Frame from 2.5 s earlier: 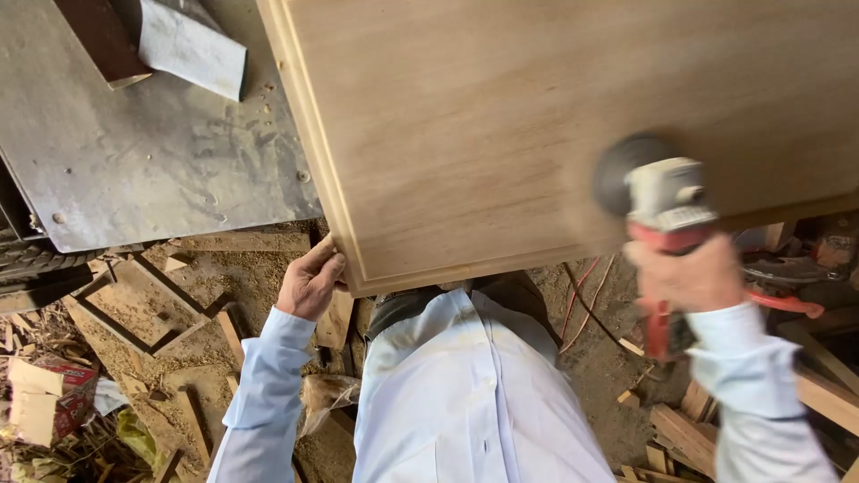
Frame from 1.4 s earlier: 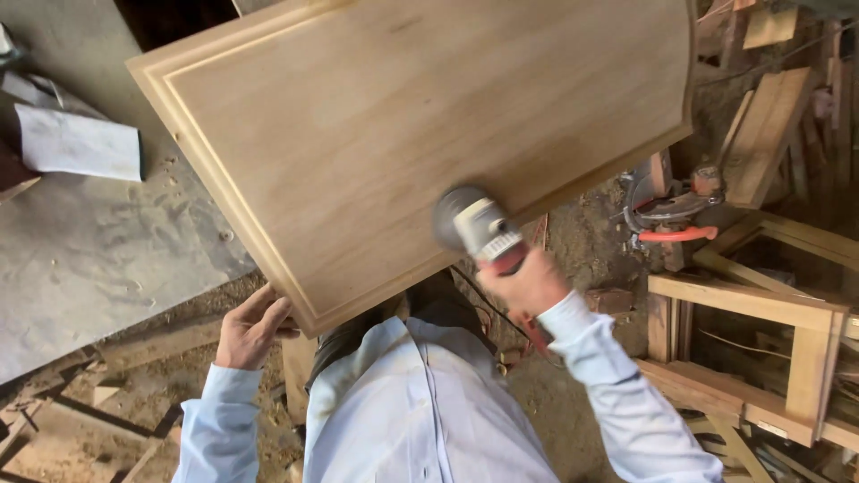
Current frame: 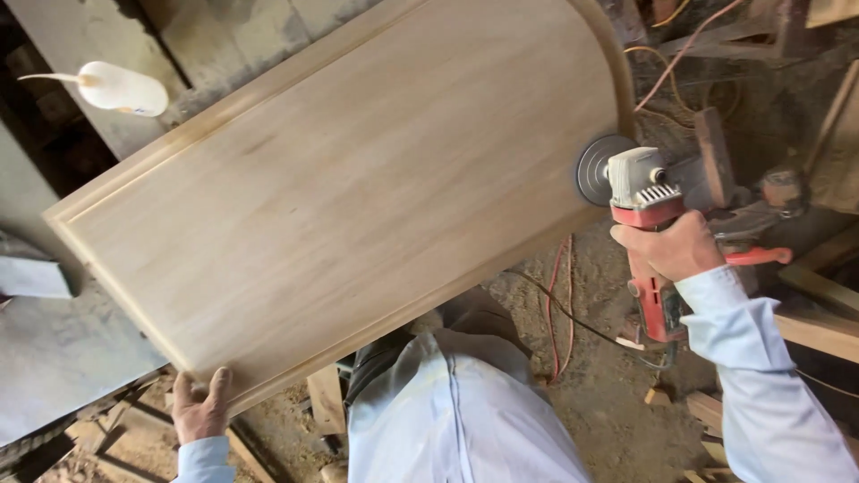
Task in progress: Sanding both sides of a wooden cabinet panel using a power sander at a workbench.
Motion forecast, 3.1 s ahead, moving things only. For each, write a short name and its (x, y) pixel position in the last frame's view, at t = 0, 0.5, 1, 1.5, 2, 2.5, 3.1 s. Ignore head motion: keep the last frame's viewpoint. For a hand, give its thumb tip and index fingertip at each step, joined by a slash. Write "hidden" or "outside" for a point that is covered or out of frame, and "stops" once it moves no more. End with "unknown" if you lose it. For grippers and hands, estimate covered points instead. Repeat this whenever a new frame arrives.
red and silver power sander: (647, 215) (440, 274) (19, 428) (28, 458) (55, 481) (9, 404) (28, 401)
wooden cabinet panel: (369, 188) (326, 211) (163, 355) (163, 355) (163, 355) (359, 213) (300, 329)
left hand: (223, 371)/(205, 377) (229, 382)/(216, 397) outside/(102, 475) outside/(151, 446) outside/(107, 477) (101, 423)/(71, 427) (114, 416)/(89, 425)
right hand: (617, 229)/(661, 244) (421, 296)/(449, 283) outside outside (227, 446)/(193, 381) (415, 298)/(380, 274) (387, 388)/(344, 376)

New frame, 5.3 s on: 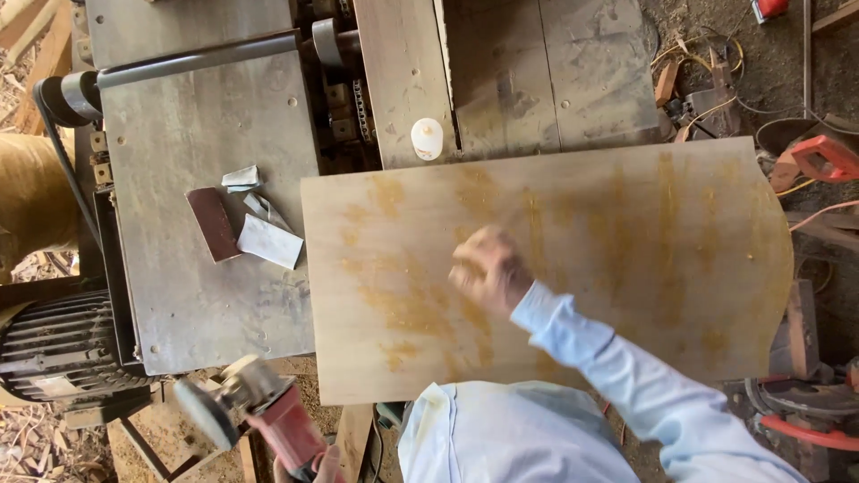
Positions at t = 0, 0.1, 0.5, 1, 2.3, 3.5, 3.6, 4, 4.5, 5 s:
red and silver power sander: hidden (310, 394) (511, 305) (644, 434) (469, 407) (574, 402) (546, 399) (409, 386) (415, 370) (542, 337)
wooden cabinet panel: (550, 275) (550, 275) (550, 275) (550, 275) (509, 258) (508, 255) (514, 250) (516, 259) (518, 261) (501, 257)
right hand: (455, 272)/(456, 261) (422, 347)/(421, 309) (502, 344)/(470, 330) (592, 442)/(614, 407) (456, 428)/(487, 414) (551, 419)/(576, 421) (522, 415)/(552, 408) (399, 410)/(430, 388) (405, 394)/(436, 373) (520, 354)/(550, 352)

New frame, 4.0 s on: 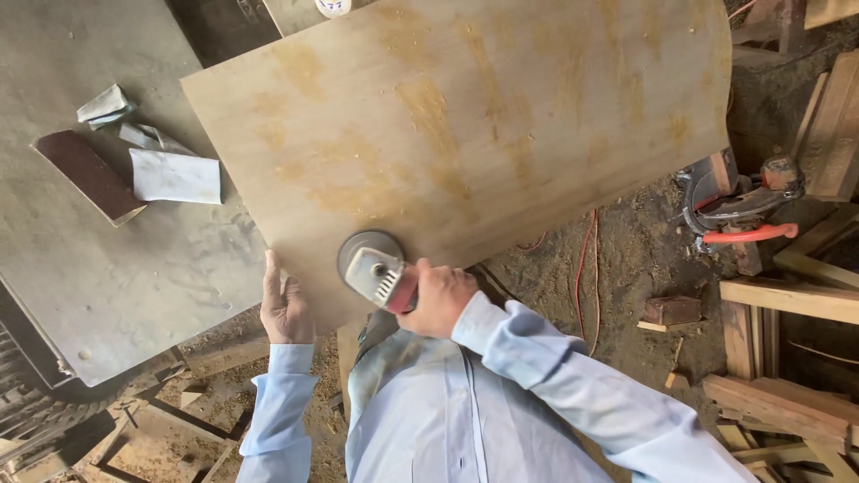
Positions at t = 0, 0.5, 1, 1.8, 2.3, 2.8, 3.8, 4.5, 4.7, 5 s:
red and silver power sander: (397, 288) (399, 269) (519, 188) (753, 131) (695, 148) (553, 227) (761, 155) (547, 219) (485, 247) (466, 255)
wooden cabinet panel: (467, 127) (470, 126) (449, 134) (442, 138) (444, 137) (444, 136) (442, 133) (462, 128) (468, 126) (457, 133)
left hand: (286, 276)/(264, 254) (296, 278)/(271, 254) (309, 278)/(266, 261) (297, 271)/(259, 264) (303, 271)/(261, 263) (305, 270)/(260, 258) (298, 270)/(256, 265) (310, 271)/(265, 253) stops
right hand: (395, 313)/(420, 283) (396, 295)/(421, 266) (502, 211)/(530, 203) (722, 147)/(731, 157) (672, 168)/(677, 176) (542, 247)/(563, 232) (735, 166)/(743, 179) (527, 240)/(549, 223) (475, 268)/(499, 248) (457, 278)/(481, 253)

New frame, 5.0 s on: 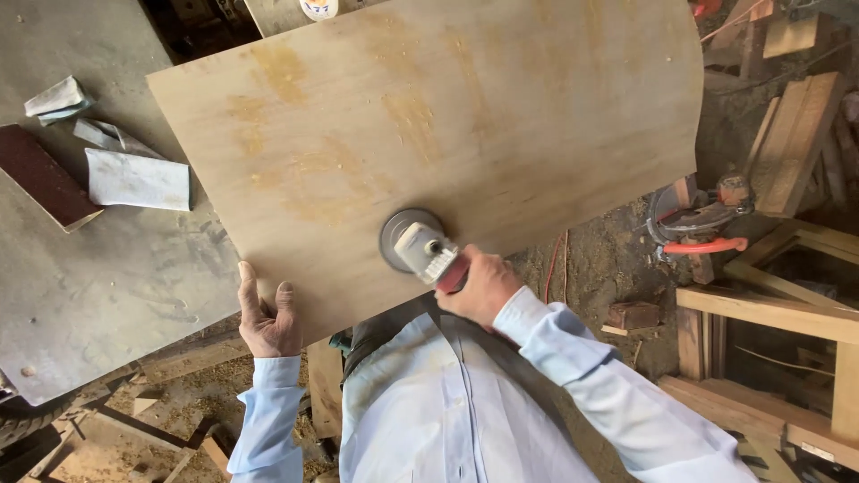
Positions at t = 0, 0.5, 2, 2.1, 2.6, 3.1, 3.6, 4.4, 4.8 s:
red and silver power sander: (447, 271) (597, 186) (512, 136) (551, 109) (406, 158) (308, 216) (478, 92) (558, 86) (329, 179)
wooden cabinet panel: (440, 145) (446, 151) (451, 143) (456, 140) (457, 144) (462, 142) (465, 138) (497, 153) (480, 163)
left hand: (282, 289)/(242, 269) (281, 290)/(241, 270) (283, 285)/(238, 263) (283, 284)/(239, 261) (297, 282)/(240, 256) (304, 293)/(254, 276) (301, 293)/(249, 280) (366, 343)/(319, 337) (371, 346)/(323, 330)
right hand: (438, 295)/(462, 269) (563, 205)/(593, 204) (465, 177)/(508, 162) (498, 149)/(545, 134) (369, 214)/(413, 174) (305, 253)/(334, 212) (449, 144)/(484, 116) (535, 115)/(557, 123) (328, 213)/(346, 205)

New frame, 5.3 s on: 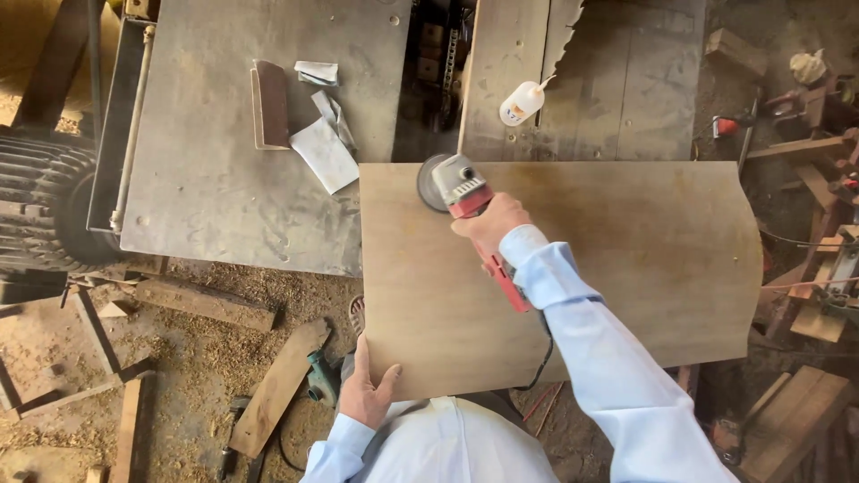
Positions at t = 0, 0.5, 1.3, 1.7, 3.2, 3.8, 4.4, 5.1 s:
red and silver power sander: (471, 205) (629, 194) (425, 185) (479, 212) (432, 272) (428, 266) (639, 204) (764, 202)
wooden cabinet panel: (561, 272) (565, 271) (555, 270) (558, 270) (553, 262) (552, 262) (538, 266) (521, 274)
left hand: (395, 369)/(360, 334) (398, 368)/(359, 334) (399, 369)/(368, 333) (399, 370)/(368, 334) (401, 370)/(374, 336) (391, 351)/(363, 322) (398, 273)/(352, 239) (384, 259)/(347, 241)
right hand: (457, 226)/(473, 228) (604, 206)/(619, 215) (410, 207)/(427, 210) (460, 232)/(475, 229) (413, 298)/(445, 276) (408, 287)/(435, 270) (617, 216)/(637, 226) (744, 208)/(753, 224)

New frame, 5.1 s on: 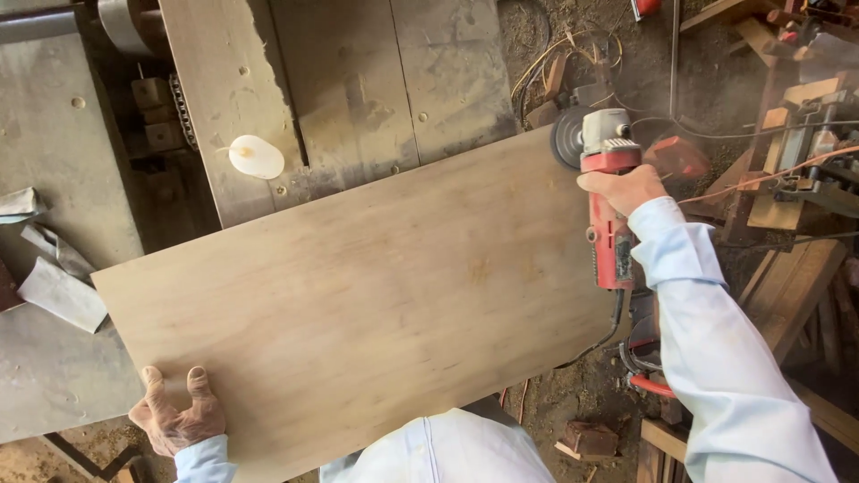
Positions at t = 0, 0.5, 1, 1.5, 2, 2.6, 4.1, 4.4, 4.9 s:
red and silver power sander: (608, 166) (513, 238) (638, 196) (553, 277) (425, 327) (353, 329) (266, 340) (237, 360) (485, 275)
left hand: (201, 371)/(149, 369) (200, 371)/(150, 369) (199, 372)/(149, 371) (198, 374)/(145, 374) (203, 377)/(159, 362) (190, 380)/(167, 362) (179, 382)/(157, 362) (179, 382)/(155, 360) (181, 378)/(149, 365)
right hand: (585, 182)/(606, 192) (495, 257)/(512, 255) (611, 210)/(631, 219) (537, 292)/(552, 298) (404, 347)/(434, 333) (338, 354)/(374, 328) (243, 368)/(283, 339) (217, 397)/(268, 358) (456, 300)/(489, 280)

